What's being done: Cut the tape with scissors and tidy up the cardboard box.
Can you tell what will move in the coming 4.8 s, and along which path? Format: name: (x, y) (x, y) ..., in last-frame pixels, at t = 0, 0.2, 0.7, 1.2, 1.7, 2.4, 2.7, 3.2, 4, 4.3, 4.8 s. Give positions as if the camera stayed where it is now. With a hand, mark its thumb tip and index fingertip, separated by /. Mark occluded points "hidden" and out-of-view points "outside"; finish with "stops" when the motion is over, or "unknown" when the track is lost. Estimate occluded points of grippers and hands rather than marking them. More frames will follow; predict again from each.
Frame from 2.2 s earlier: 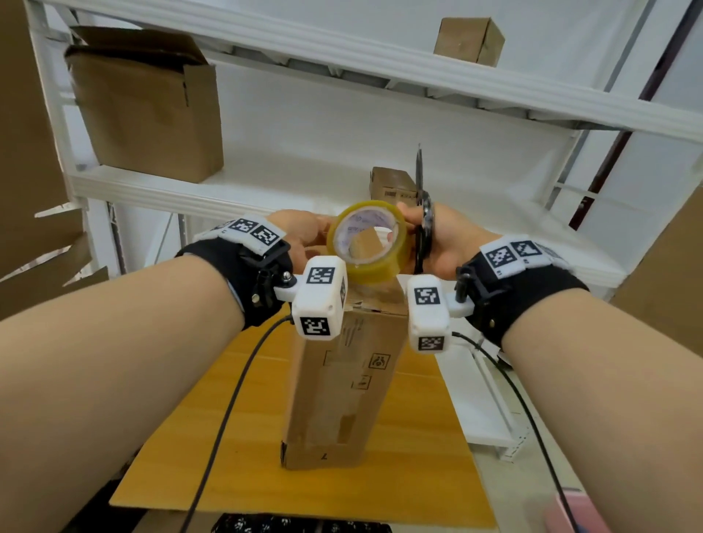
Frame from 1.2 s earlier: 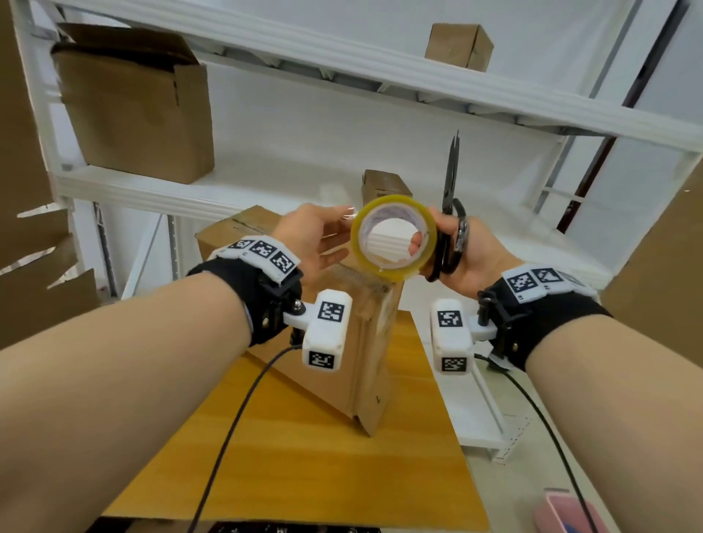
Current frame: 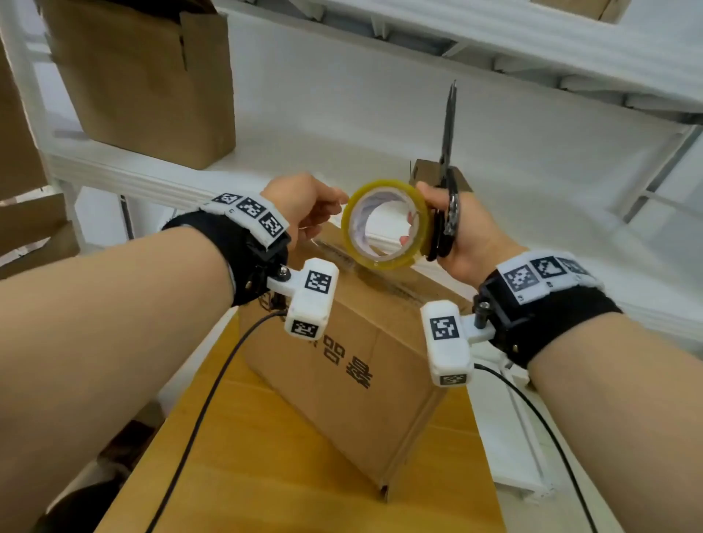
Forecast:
yellowish clear tape roll: (384, 224) (366, 218) (356, 200) (394, 226) (382, 232) (387, 240) (383, 239) (376, 248) (437, 265) (434, 272) (432, 277)
black-handled scissors: (446, 181) (412, 164) (390, 146) (378, 168) (366, 184) (368, 190) (370, 183) (366, 192) (412, 209) (412, 214) (418, 217)
left hand: (337, 199)/(345, 203) (327, 201)/(328, 202) (293, 181)/(273, 190) (277, 182)/(253, 207) (274, 197)/(251, 220) (290, 205)/(286, 216) (289, 214)/(280, 228) (316, 223)/(297, 214) (323, 229)/(306, 214) (323, 236)/(302, 212) (370, 254)/(342, 235)
right hand: (414, 189)/(406, 201) (385, 180)/(382, 192) (362, 159)/(350, 184) (351, 170)/(366, 222) (334, 165)/(358, 239) (338, 196)/(368, 227) (344, 190)/(363, 229) (350, 206)/(364, 228) (393, 220)/(412, 250) (396, 226)/(415, 252) (403, 230)/(416, 256)

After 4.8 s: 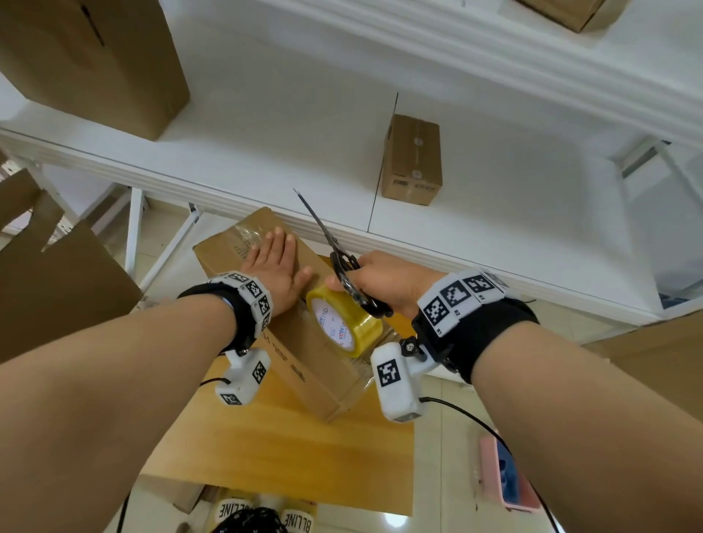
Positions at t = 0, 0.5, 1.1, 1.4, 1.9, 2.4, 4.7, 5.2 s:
yellowish clear tape roll: (343, 321) (389, 355) (418, 408) (404, 421) (387, 419) (370, 427) (301, 478) (297, 475)
black-handled scissors: (342, 259) (377, 289) (420, 346) (426, 364) (408, 367) (406, 356) (338, 355) (377, 336)
long taped cardboard box: (299, 315) (302, 310) (308, 315) (309, 316) (307, 310) (290, 321) (336, 338) (335, 342)
left hand: (310, 268)/(290, 237) (315, 265)/(294, 235) (318, 269)/(295, 237) (330, 281)/(297, 238) (329, 288)/(298, 234) (299, 275)/(247, 230) unknown
right hand: (320, 283)/(339, 291) (350, 313)/(378, 325) (384, 362)/(410, 374) (387, 387)/(420, 393) (368, 384)/(395, 395) (361, 377)/(387, 382) (335, 390)/(330, 394) (368, 364)/(392, 351)

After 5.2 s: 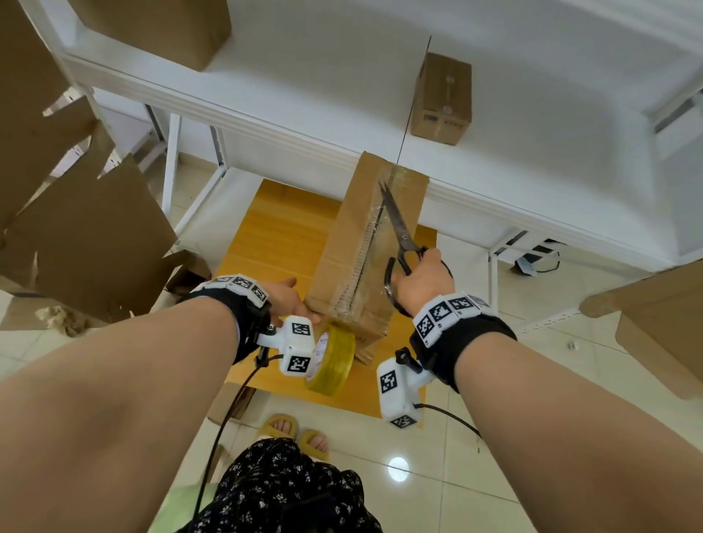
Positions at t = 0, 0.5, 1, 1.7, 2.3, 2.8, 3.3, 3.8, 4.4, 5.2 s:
yellowish clear tape roll: (332, 359) (317, 318) (319, 281) (309, 283) (305, 290) (308, 291) (300, 295) (303, 297) (302, 298) (283, 291)
black-handled scissors: (406, 246) (405, 271) (400, 232) (357, 244) (368, 241) (363, 254) (363, 293) (375, 309) (359, 304) (368, 224)
long taped cardboard box: (367, 253) (409, 264) (418, 257) (414, 256) (419, 258) (418, 256) (411, 263) (411, 263) (411, 263) (399, 258)
left hand: (317, 317)/(301, 291) (340, 275)/(340, 252) (336, 264)/(329, 255) (335, 268)/(333, 263) (328, 276)/(329, 275) (328, 277)/(321, 271) (322, 273)/(316, 273) (329, 275)/(317, 268) (327, 280)/(310, 278) (316, 265)/(302, 280)
right hand: (398, 269)/(419, 262) (403, 306)/(408, 307) (395, 256)/(398, 259) (347, 265)/(375, 253) (356, 257)/(379, 254) (338, 261)/(367, 280) (343, 285)/(369, 332) (360, 305)/(382, 338) (335, 294)/(362, 338) (342, 250)/(359, 260)

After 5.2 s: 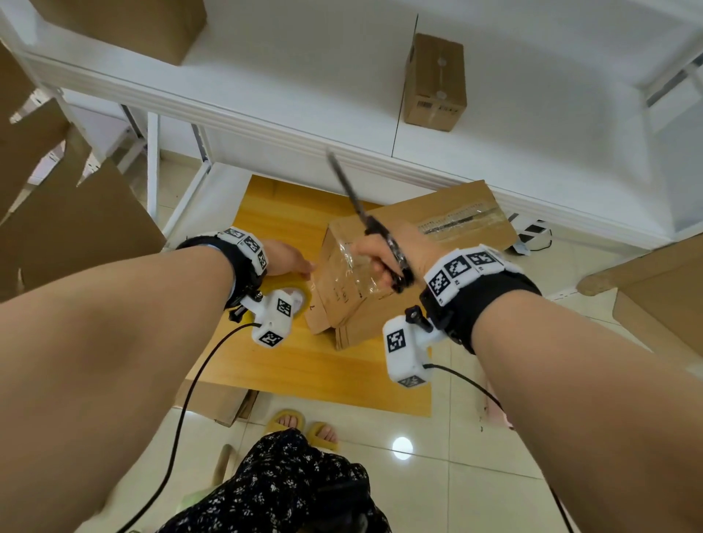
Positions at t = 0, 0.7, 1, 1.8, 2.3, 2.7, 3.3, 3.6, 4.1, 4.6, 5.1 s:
yellowish clear tape roll: (286, 297) (332, 274) (341, 255) (363, 201) (367, 203) (351, 210) (317, 249) (303, 248) (322, 213) (345, 161) (329, 168)
black-handled scissors: (371, 224) (378, 226) (375, 225) (478, 229) (501, 220) (472, 220) (400, 202) (382, 202) (372, 181) (385, 133) (374, 152)
long taped cardboard box: (406, 258) (409, 253) (410, 250) (414, 247) (409, 251) (397, 255) (347, 257) (330, 254) (334, 245) (332, 237) (330, 274)
left hand: (318, 267)/(304, 283) (351, 232)/(351, 241) (349, 209)/(350, 218) (378, 152)/(377, 164) (385, 159)/(387, 171) (368, 168)/(372, 179) (336, 208)/(338, 221) (323, 209)/(326, 220) (337, 174)/(340, 186) (338, 122)/(337, 137) (322, 131)/(330, 140)
right hand: (346, 253)/(364, 262) (384, 247)/(384, 242) (381, 242)/(382, 241) (466, 239)/(473, 264) (488, 232)/(512, 244) (463, 239)/(470, 246) (403, 227)/(408, 226) (386, 221)/(393, 225) (372, 201)/(370, 211) (384, 155)/(389, 153) (382, 167)/(388, 168)

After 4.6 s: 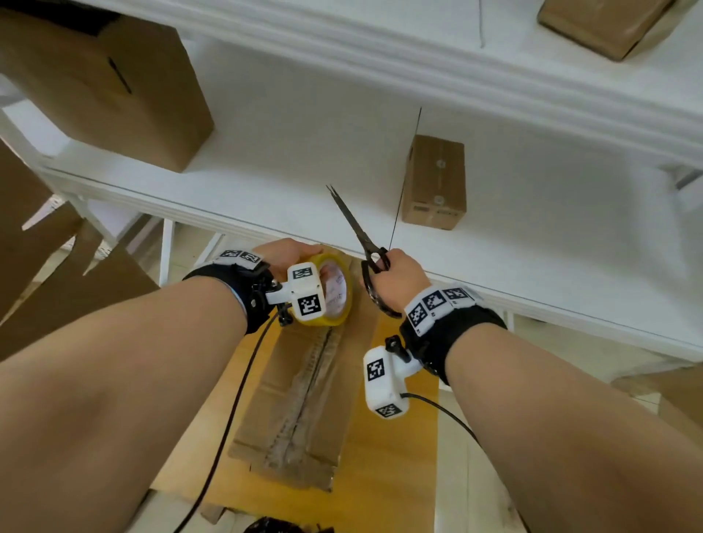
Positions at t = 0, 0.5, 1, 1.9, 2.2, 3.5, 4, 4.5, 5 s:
yellowish clear tape roll: (325, 289) (308, 295) (307, 268) (339, 259) (340, 257) (402, 302) (406, 316) (404, 317) (400, 322)
black-handled scissors: (371, 253) (363, 265) (342, 233) (349, 215) (342, 217) (384, 254) (392, 272) (386, 280) (385, 286)
long taped cardboard box: (308, 371) (308, 400) (302, 402) stops
left hand: (319, 247)/(315, 267) (304, 254)/(309, 267) (289, 234)/(300, 250) (286, 235)/(297, 244) (302, 240)/(312, 247) (284, 247)/(287, 259) (286, 270)/(284, 268) (285, 279)/(283, 276) (284, 269)/(285, 275)
right hand: (370, 276)/(375, 273) (371, 281)/(378, 281) (320, 260)/(338, 257) (355, 255)/(351, 241) (355, 246)/(348, 239) (396, 285)/(406, 263) (409, 299)/(416, 280) (407, 303)/(410, 283) (398, 311)/(406, 291)

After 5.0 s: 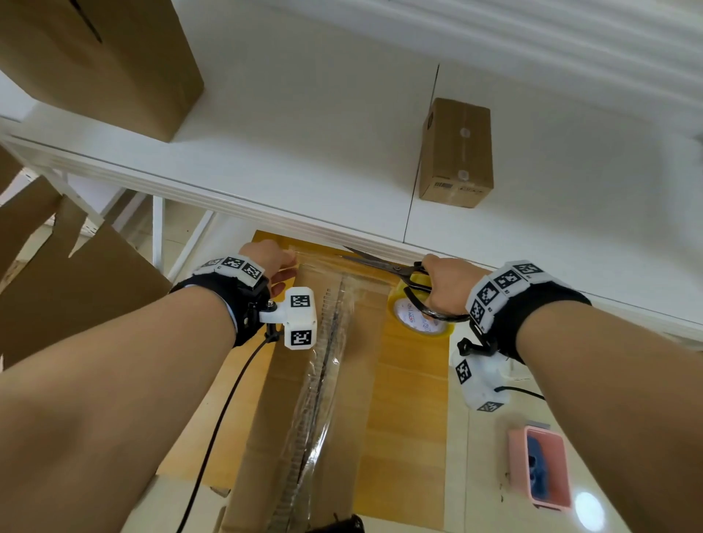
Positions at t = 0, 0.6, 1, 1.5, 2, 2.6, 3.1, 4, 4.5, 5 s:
yellowish clear tape roll: (421, 311) (423, 312) (424, 315) (423, 322) (429, 327) (428, 327) (420, 325) (424, 332) (418, 334) (420, 342)
black-handled scissors: (404, 271) (409, 272) (409, 277) (407, 284) (413, 289) (413, 289) (406, 286) (411, 288) (405, 288) (405, 293)
long taped cardboard box: (313, 401) (313, 401) (313, 401) (313, 401) (313, 401) (328, 396) (322, 397) (326, 404) (318, 411) (321, 411)
left hand: (292, 253)/(293, 260) (294, 249)/(297, 252) (297, 250)/(301, 254) (306, 254)/(304, 261) (293, 261)/(288, 264) (345, 275)/(354, 263) (331, 267)/(327, 255) (345, 282)/(358, 278) (373, 300)/(384, 288) (388, 317)/(389, 302)
right hand: (419, 300)/(427, 277) (427, 303)/(430, 279) (429, 305)/(430, 284) (426, 309)/(431, 295) (427, 313)/(435, 297) (427, 314)/(436, 296) (422, 311)/(430, 296) (428, 315)/(437, 299) (421, 326)/(431, 299) (420, 335)/(428, 304)

